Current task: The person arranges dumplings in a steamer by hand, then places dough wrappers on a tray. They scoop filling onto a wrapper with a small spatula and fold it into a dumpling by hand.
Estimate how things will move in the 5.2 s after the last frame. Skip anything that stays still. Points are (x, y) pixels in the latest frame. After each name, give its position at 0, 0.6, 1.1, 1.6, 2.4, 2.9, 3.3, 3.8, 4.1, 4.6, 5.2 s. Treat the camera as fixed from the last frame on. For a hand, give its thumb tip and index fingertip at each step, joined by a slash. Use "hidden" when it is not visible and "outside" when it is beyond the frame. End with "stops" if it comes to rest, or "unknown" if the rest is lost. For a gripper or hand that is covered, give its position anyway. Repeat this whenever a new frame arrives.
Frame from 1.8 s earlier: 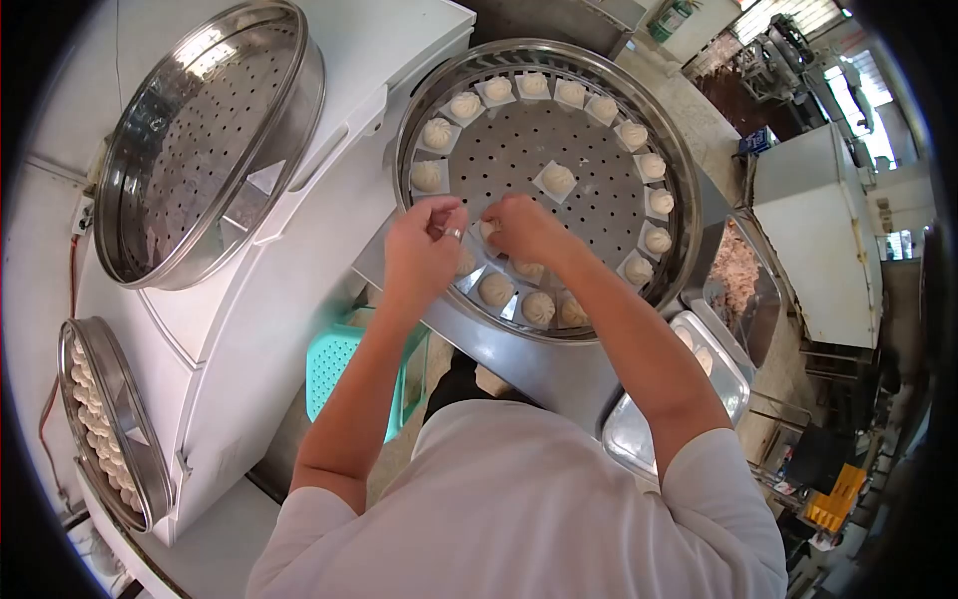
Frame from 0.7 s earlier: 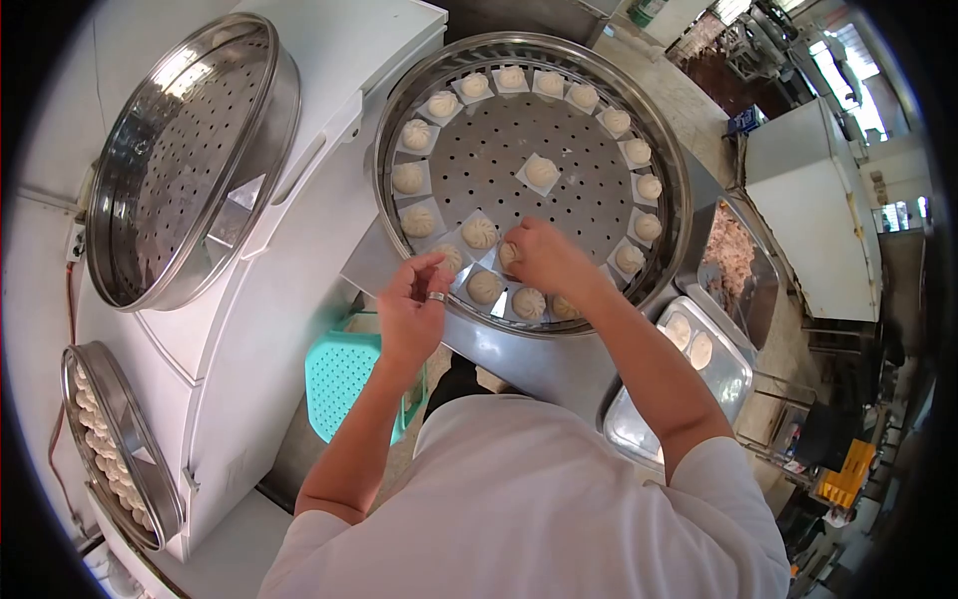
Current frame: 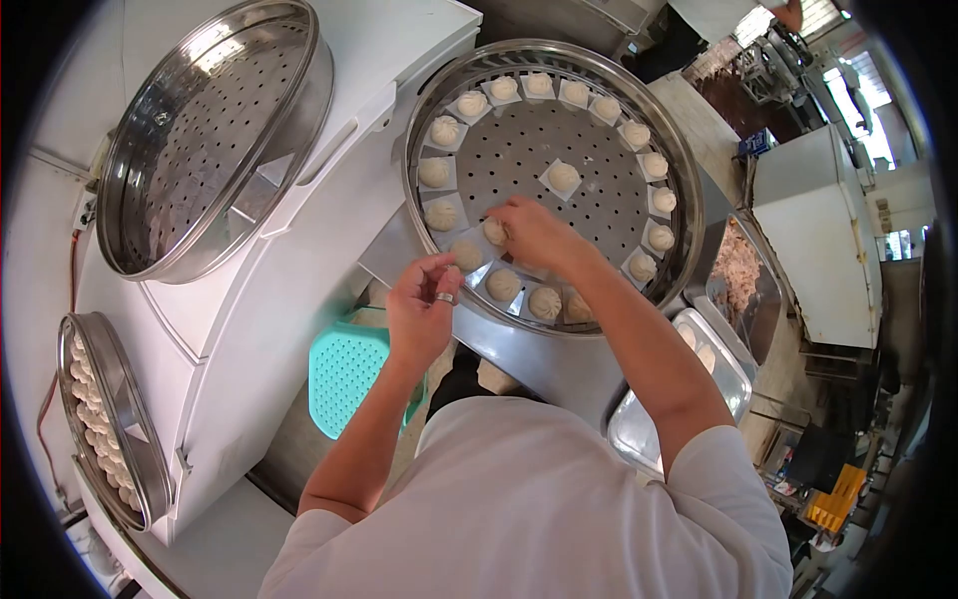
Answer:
left hand: (450, 272)/(450, 258) (442, 260)/(442, 246) (448, 249)/(447, 236) (446, 247)/(445, 233) (450, 230)/(449, 217) (466, 209)/(464, 194) (481, 198)/(475, 184) (480, 198)/(473, 186) (472, 197)/(468, 186) (468, 186)/(467, 166) (467, 181)/(463, 166)
right hand: (510, 243)/(491, 221) (518, 240)/(521, 233) (508, 231)/(513, 234) (514, 234)/(519, 226) (512, 231)/(512, 225) (508, 228)/(510, 220) (513, 231)/(514, 225) (505, 226)/(510, 228) (512, 223)/(512, 217) (507, 244)/(486, 220) (500, 242)/(489, 221)

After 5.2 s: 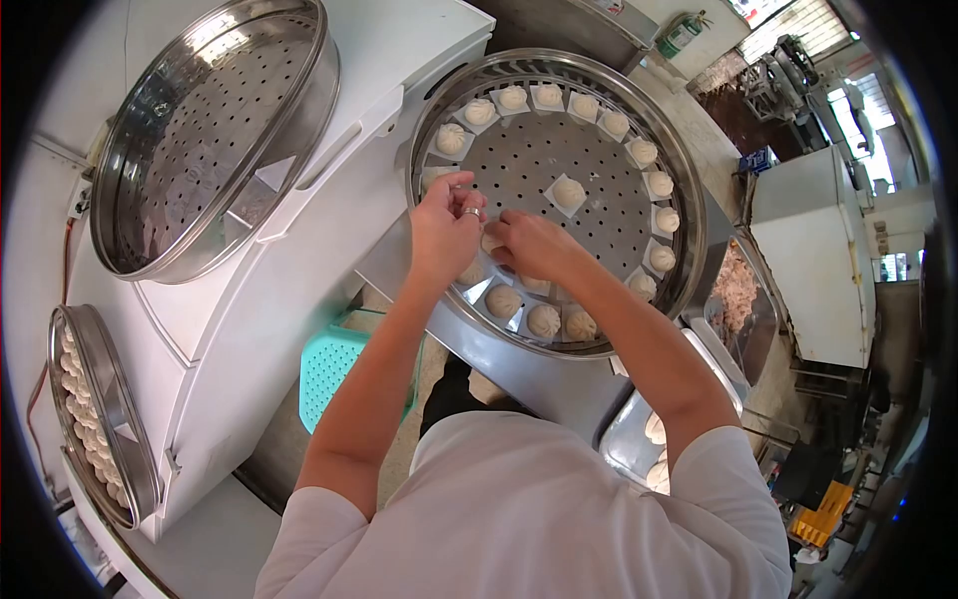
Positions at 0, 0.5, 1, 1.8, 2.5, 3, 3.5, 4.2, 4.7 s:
left hand: (473, 195)/(469, 179) (471, 194)/(466, 178) (472, 195)/(467, 178) (503, 234)/(502, 215) (491, 205)/(486, 186) stops
right hand: (502, 259)/(492, 236) (512, 249)/(492, 219) (503, 246)/(489, 231) (537, 284)/(541, 268) (512, 252)/(496, 237) (581, 264)/(582, 238) (531, 288)/(533, 267) (575, 295)/(578, 272) (534, 288)/(538, 264)

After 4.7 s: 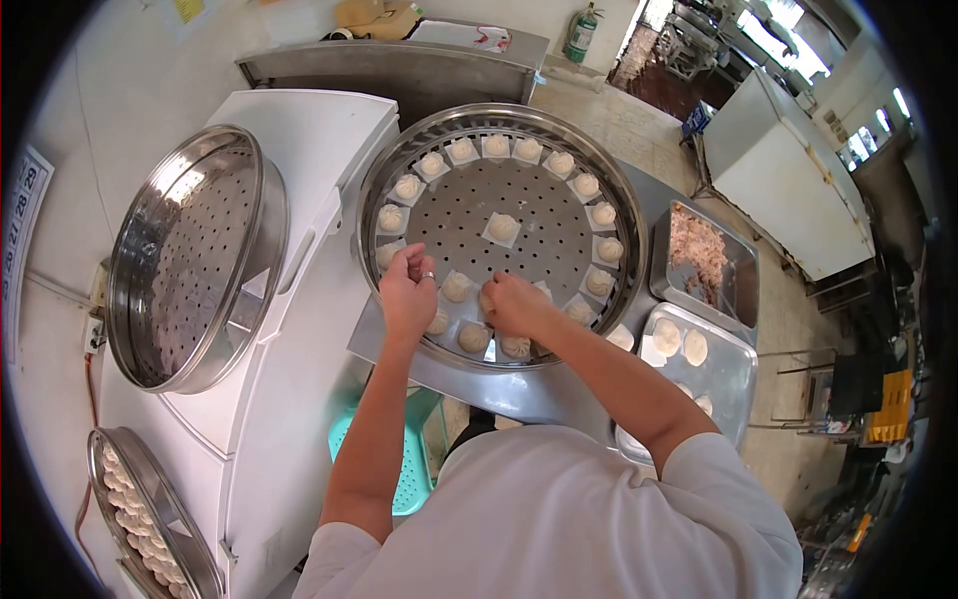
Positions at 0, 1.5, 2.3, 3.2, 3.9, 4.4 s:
round dough wrapper: hidden (716, 418) (713, 410) (690, 416) (680, 399) (675, 391)
small metal spatula: hidden (743, 317) (743, 317) (743, 317) (735, 309) (749, 283)
left hand: (427, 262)/(421, 249) (692, 406)/(689, 391) (710, 401)/(700, 399) (689, 403)/(680, 410) (687, 394)/(677, 389) (682, 386)/(674, 385)
right hand: (494, 317)/(492, 296) (730, 424)/(729, 422) (722, 416)/(713, 413) (704, 406)/(695, 414) (742, 335)/(743, 327) (760, 295)/(756, 296)

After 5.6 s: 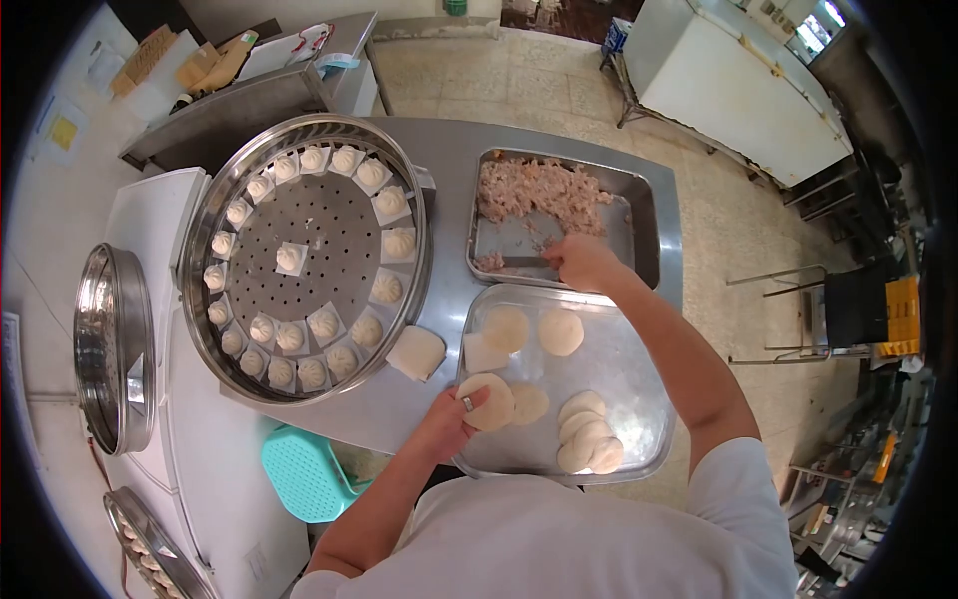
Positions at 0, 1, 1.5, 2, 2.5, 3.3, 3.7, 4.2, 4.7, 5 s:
round dough wrapper: (485, 401) (529, 274) (517, 304) (503, 321) (478, 329) (479, 304) (475, 291) (463, 296) (463, 305) (464, 292)
small metal spatula: (539, 244) (554, 285) (570, 311) (560, 317) (517, 254) (543, 270) (527, 292) (543, 258) (512, 264) (517, 255)
left hand: (482, 387)/(496, 384) (488, 254)/(528, 248) (477, 265)/(526, 275) (481, 281)/(519, 300) (475, 316)/(486, 310) (456, 279)/(483, 281) (441, 266)/(477, 266) (460, 282)/(469, 277) (454, 292)/(467, 289) (442, 273)/(471, 272)
right hand: (560, 266)/(547, 263) (590, 328)/(579, 300) (625, 342)/(609, 322) (620, 328)/(598, 317) (562, 258)/(550, 255) (580, 279)/(564, 267) (582, 334)/(560, 304) (598, 277)/(579, 260) (555, 255)/(543, 256) (570, 262)/(549, 249)

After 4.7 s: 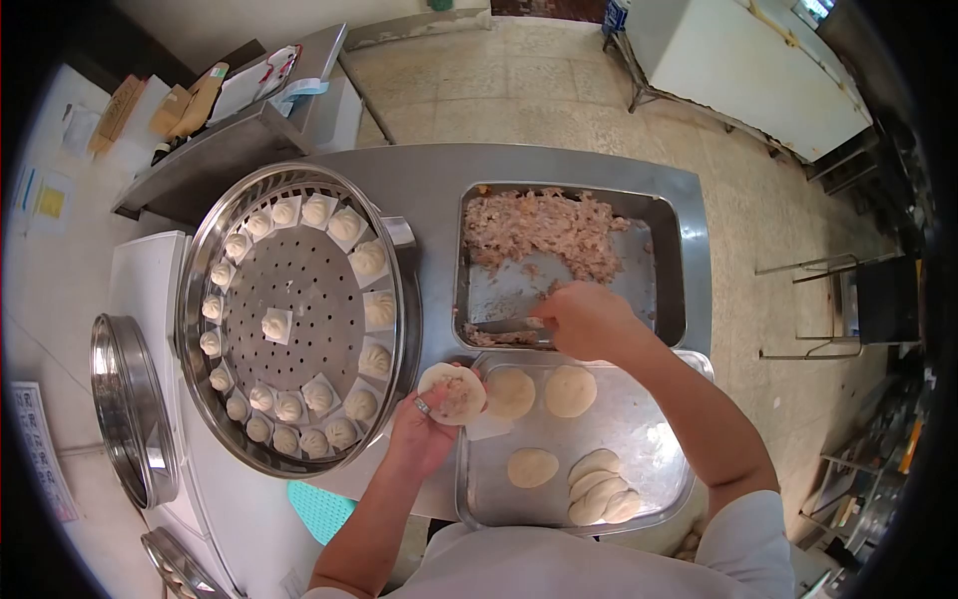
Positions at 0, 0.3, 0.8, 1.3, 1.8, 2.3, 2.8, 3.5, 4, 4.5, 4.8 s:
round dough wrapper: (451, 394) (449, 382) (464, 394) (473, 460) (463, 487) (439, 480) (435, 502) (516, 524) (604, 538) (614, 547) (586, 561)
small metal spatula: (510, 325) (514, 318) (515, 385) (529, 439) (511, 476) (586, 309) (583, 316) stops
left hand: (437, 383)/(455, 370) (420, 364)/(456, 355) (412, 364)/(462, 366) (418, 412)/(489, 435) (410, 441)/(480, 470) (435, 475)/(457, 461) (436, 505)/(452, 486) (528, 536)/(535, 519) (613, 545)/(616, 524) (616, 547)/(622, 528) (598, 570)/(603, 546)
right hand: (557, 323)/(544, 321) (573, 337)/(548, 321) (576, 448)/(550, 430) (591, 509)/(562, 499) (580, 533)/(538, 537) (614, 391)/(613, 375) (599, 391)/(598, 381) (536, 536)/(528, 544) (624, 546)/(613, 551) (646, 554)/(642, 540) (611, 566)/(607, 555)

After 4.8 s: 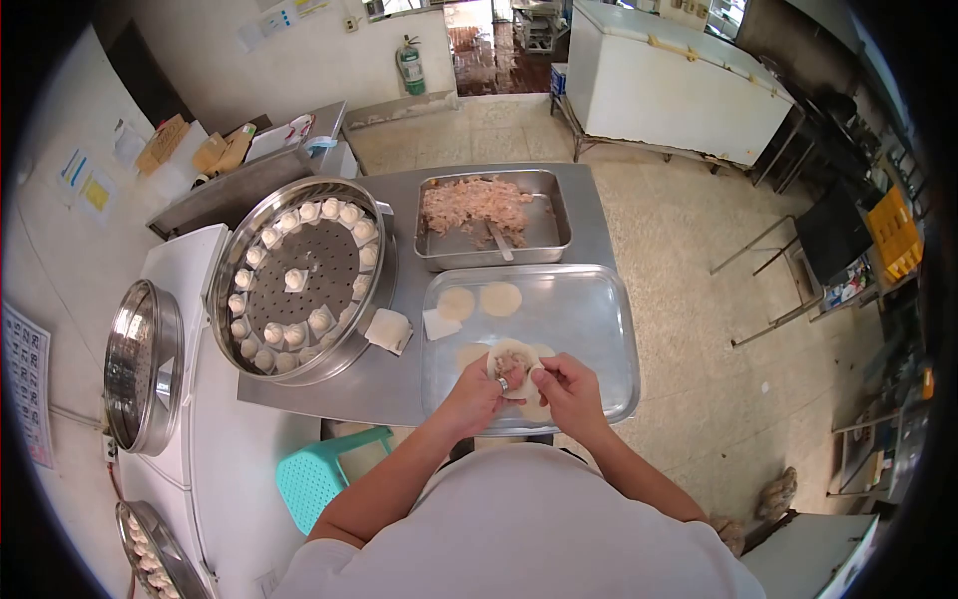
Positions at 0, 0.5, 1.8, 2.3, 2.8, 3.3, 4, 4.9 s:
round dough wrapper: (512, 368) (475, 368) (480, 378) (473, 376) (469, 377) (466, 370) (467, 358) (447, 368)
left hand: (522, 369)/(525, 358) (475, 374)/(488, 351) (492, 378)/(497, 373) (482, 368)/(490, 367) (476, 381)/(482, 374) (468, 362)/(477, 360) (461, 349)/(471, 336) (421, 331)/(457, 355)
right hand: (537, 373)/(533, 369) (498, 367)/(497, 364) (501, 373)/(499, 371) (494, 382)/(493, 378) (488, 382)/(487, 375) (482, 375)/(485, 374) (483, 366)/(488, 360) (457, 373)/(459, 369)

